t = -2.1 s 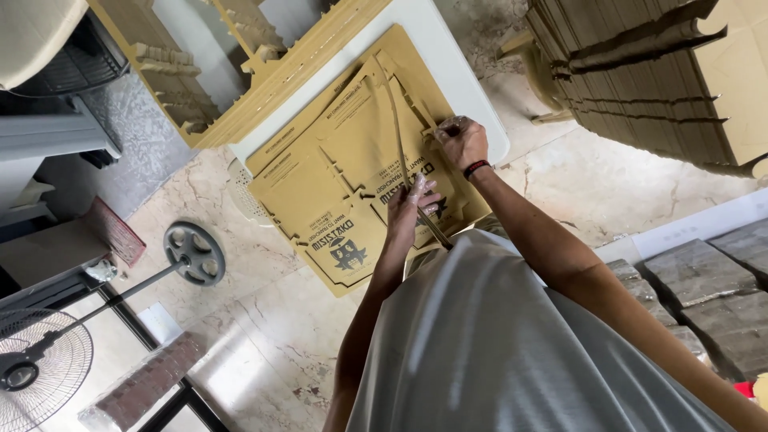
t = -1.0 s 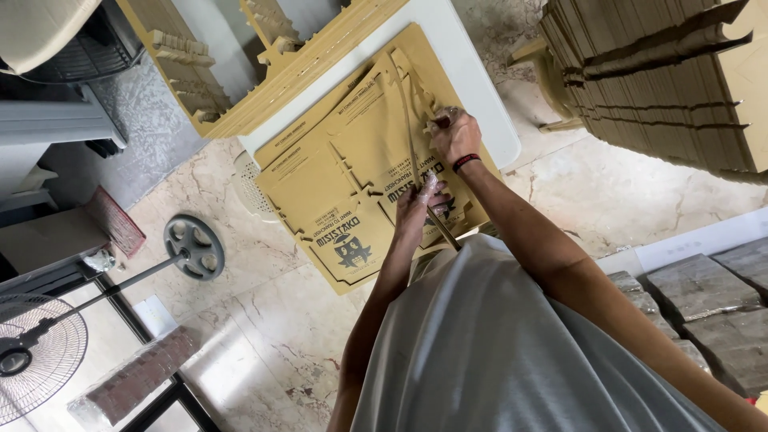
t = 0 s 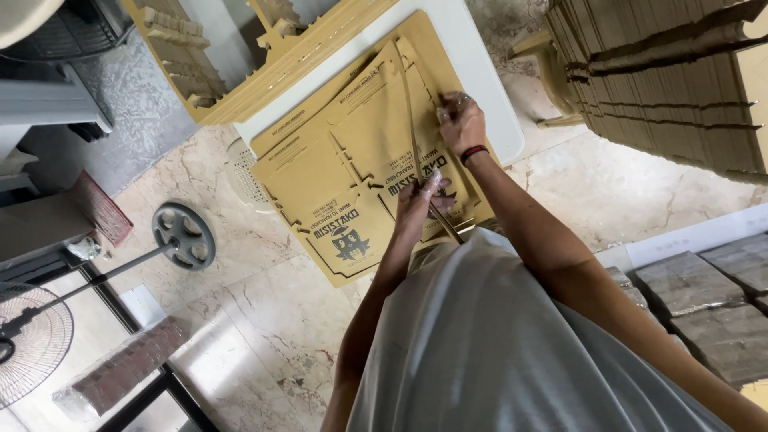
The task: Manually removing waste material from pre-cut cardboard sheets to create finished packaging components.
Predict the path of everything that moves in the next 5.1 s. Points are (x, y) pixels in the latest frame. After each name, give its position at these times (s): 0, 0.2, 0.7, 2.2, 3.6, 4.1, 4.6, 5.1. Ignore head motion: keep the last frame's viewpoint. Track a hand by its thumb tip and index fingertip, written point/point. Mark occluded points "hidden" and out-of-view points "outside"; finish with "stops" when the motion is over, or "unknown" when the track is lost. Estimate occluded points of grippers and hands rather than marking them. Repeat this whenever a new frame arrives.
die-cut printed cardboard sheets with waste border: (354, 162) (354, 168) (360, 171) (362, 216) (370, 169) (360, 169) stops
printed cardboard box blanks: (312, 202) (313, 205) (312, 208) (415, 221) (416, 142) stops
left hand: (437, 169)/(437, 185) (455, 176)/(448, 189) (324, 157)/(307, 147) (408, 272)/(416, 268) (323, 262)/(319, 254) (316, 256)/(290, 256) (479, 187)/(440, 150) (460, 200)/(445, 149)
right hand: (439, 113)/(441, 101) (474, 115)/(469, 102) (490, 217)/(491, 213) (443, 128)/(445, 105) (490, 199)/(492, 195) (479, 206)/(483, 198) (484, 204)/(490, 198) (483, 208)/(489, 199)

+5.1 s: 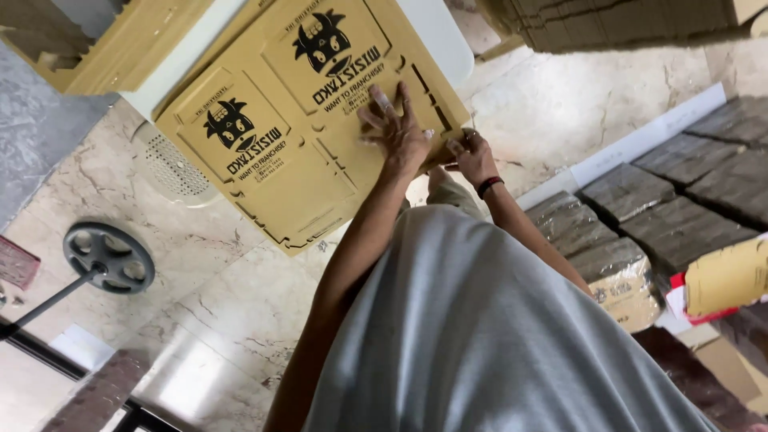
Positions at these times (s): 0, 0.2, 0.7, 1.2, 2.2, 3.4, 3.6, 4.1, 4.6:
die-cut printed cardboard sheets with waste border: (310, 122) (307, 124) (300, 126) (305, 117) (315, 114) (307, 130) (308, 128) (310, 133) (314, 138)
printed cardboard box blanks: (362, 86) (360, 89) (356, 89) (360, 85) (365, 82) (360, 96) (359, 95) (359, 101) (358, 104)
left hand: (424, 139)/(397, 83) (430, 145)/(400, 85) (419, 146)/(399, 90) (423, 139)/(400, 92) (437, 143)/(407, 88) (353, 168)/(407, 152) (364, 167)/(403, 154) (350, 167)/(398, 146) (336, 161)/(388, 139)
right hand: (450, 142)/(453, 133) (447, 139)/(457, 124) (450, 140)/(449, 131) (461, 135)/(458, 142) (446, 130)/(455, 158) (384, 181)/(386, 201) (383, 178)/(384, 202) (363, 202)/(365, 204) (360, 188)/(366, 194)

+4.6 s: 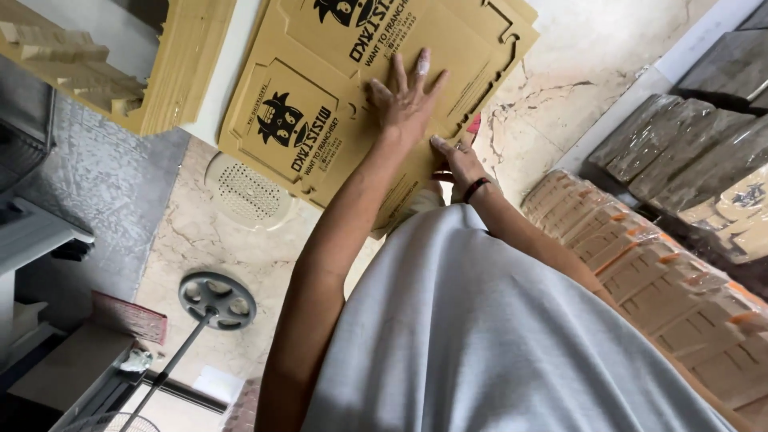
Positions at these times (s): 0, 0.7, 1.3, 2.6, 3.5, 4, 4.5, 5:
die-cut printed cardboard sheets with waste border: (370, 98) (367, 98) (373, 95) (365, 72) (340, 76) (324, 87) (317, 96) (348, 84)
printed cardboard box blanks: (406, 42) (400, 41) (403, 29) outside (421, 22) (413, 14) (422, 10) outside
left hand: (399, 115)/(448, 71) (417, 117)/(450, 69) (406, 104)/(455, 64) (542, 86)/(487, 42) (401, 17)/(419, 34) (408, 7)/(432, 22) (400, 20)/(422, 35) outside
right hand: (433, 137)/(440, 142) (434, 138)/(440, 133) (436, 132)/(436, 130) (502, 29)/(500, 12) (512, 33)/(527, 13) (487, 53)/(490, 54) (514, 20)/(533, 32) outside

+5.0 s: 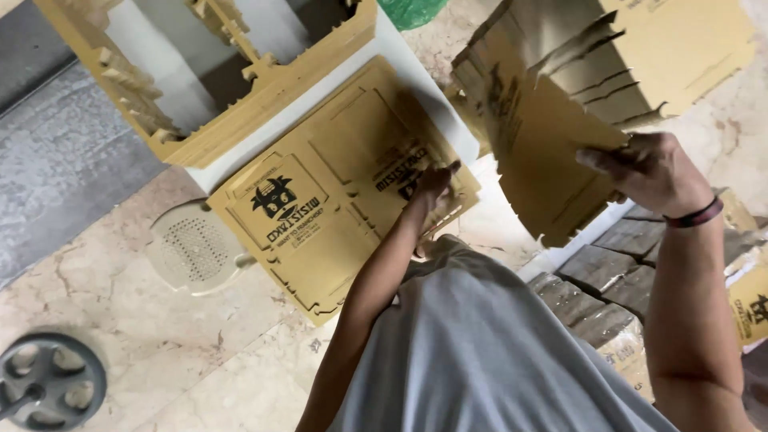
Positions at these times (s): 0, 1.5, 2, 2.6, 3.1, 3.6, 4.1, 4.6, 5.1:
printed cardboard box blanks: (546, 138) outside (660, 3) hidden hidden hidden hidden hidden hidden
left hand: (460, 159)/(448, 168) outside (500, 37)/outside (314, 310)/(310, 308) (320, 317)/(311, 314) (242, 210)/(233, 201) (229, 193)/(225, 170) (239, 186)/(241, 177) (247, 187)/(242, 174)
right hand: (589, 164)/(582, 151) (752, 17)/(733, 17) (761, 96)/(721, 90) (403, 238)/(408, 245) (402, 246)/(399, 255) (392, 253)/(388, 254) (391, 253)/(389, 256) (389, 254)/(390, 258) (389, 255)/(390, 263)

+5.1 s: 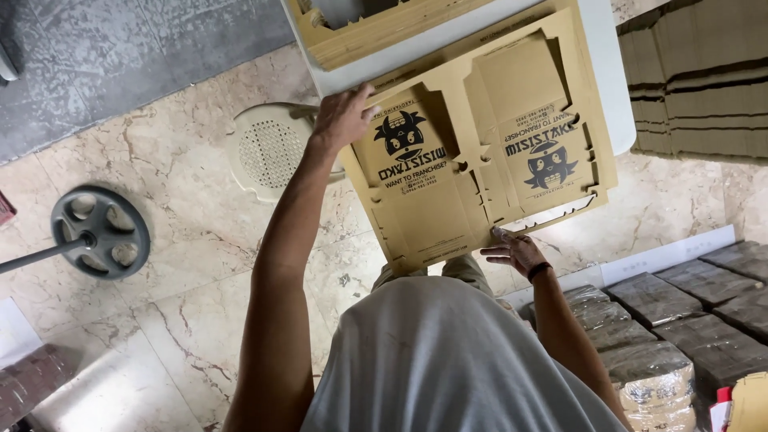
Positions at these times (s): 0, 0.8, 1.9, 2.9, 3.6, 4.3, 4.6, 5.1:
die-cut printed cardboard sheets with waste border: (470, 138) (478, 155) (482, 165) (462, 159) (484, 161) (475, 167) stops
left hand: (373, 112)/(371, 96) (378, 119)/(371, 89) (466, 211)/(511, 192) (477, 223)/(487, 218) (473, 233)/(465, 184) (460, 234)/(457, 182) (457, 236)/(458, 185) (461, 229)/(457, 184)
right hand: (493, 231)/(487, 239) (497, 229)/(497, 239) (488, 239)/(497, 244) (477, 231)/(482, 235) (483, 233)/(474, 244) (480, 231)/(476, 238) (476, 240)/(476, 235) (480, 225)/(480, 234)

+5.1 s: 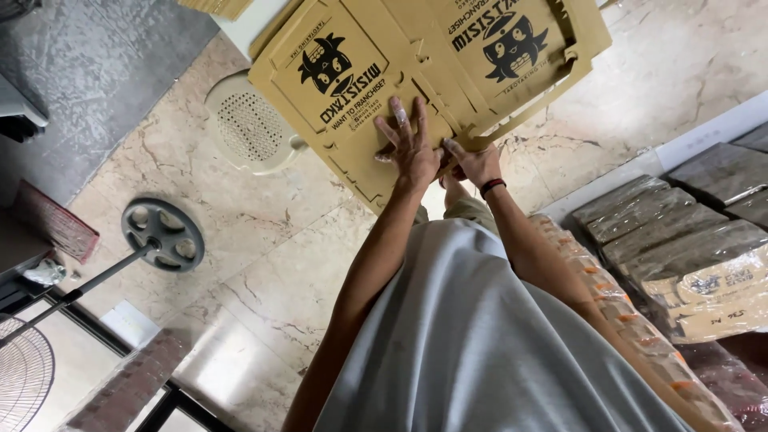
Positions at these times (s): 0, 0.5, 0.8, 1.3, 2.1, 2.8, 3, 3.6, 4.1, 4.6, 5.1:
die-cut printed cardboard sheets with waste border: (420, 70) (419, 71) (423, 76) (423, 84) (386, 117) (402, 73) (402, 66) (423, 39) (415, 46) (402, 59) (330, 16)
left hand: (435, 150)/(415, 100) (432, 152)/(420, 104) (408, 154)/(417, 99) (395, 157)/(432, 137) (375, 157)/(411, 133) (403, 206)/(400, 207) (407, 217)/(400, 205) (393, 200)/(391, 190) (393, 196)/(393, 189) (357, 201)/(358, 204) (251, 147)/(253, 153)
right hand: (444, 141)/(452, 150) (442, 152)/(449, 139) (455, 146)/(459, 158) (431, 162)/(435, 189) (375, 205)/(383, 223) (382, 208)/(385, 218) (418, 227)/(415, 218) (533, 90)/(533, 81) (480, 145)/(454, 126) (460, 123)/(462, 112) (410, 21)/(439, 18)

